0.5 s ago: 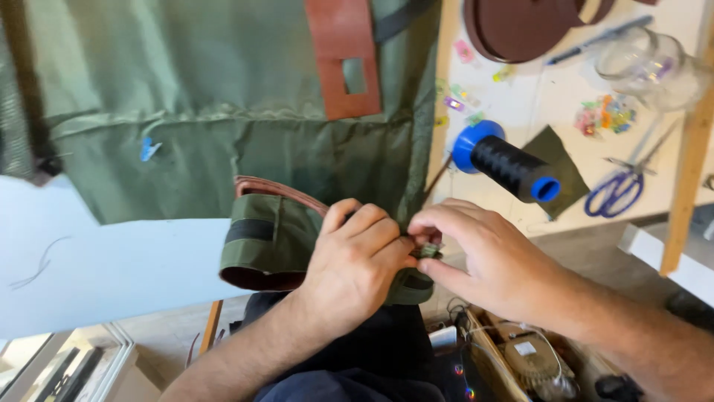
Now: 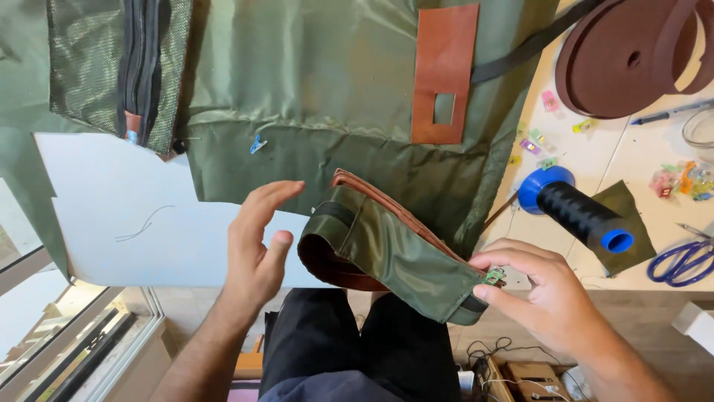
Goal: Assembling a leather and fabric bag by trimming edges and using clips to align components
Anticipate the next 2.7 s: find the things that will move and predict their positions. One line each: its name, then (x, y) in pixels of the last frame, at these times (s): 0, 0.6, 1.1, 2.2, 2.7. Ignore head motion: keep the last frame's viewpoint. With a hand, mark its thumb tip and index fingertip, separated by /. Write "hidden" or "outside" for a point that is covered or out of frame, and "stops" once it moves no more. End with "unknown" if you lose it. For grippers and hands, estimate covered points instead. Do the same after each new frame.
green fabric pouch with leather trim and clips: (393, 251) (362, 321) (390, 296) (392, 304) (375, 302)
left hand: (291, 230)/(308, 192) (351, 301)/(360, 289) (435, 328)/(389, 312) (398, 301)/(401, 289) (364, 295)/(373, 251)
right hand: (474, 286)/(471, 268) (489, 309)/(482, 293) (447, 347)/(423, 295) (459, 329)/(446, 311) (464, 307)/(459, 289)

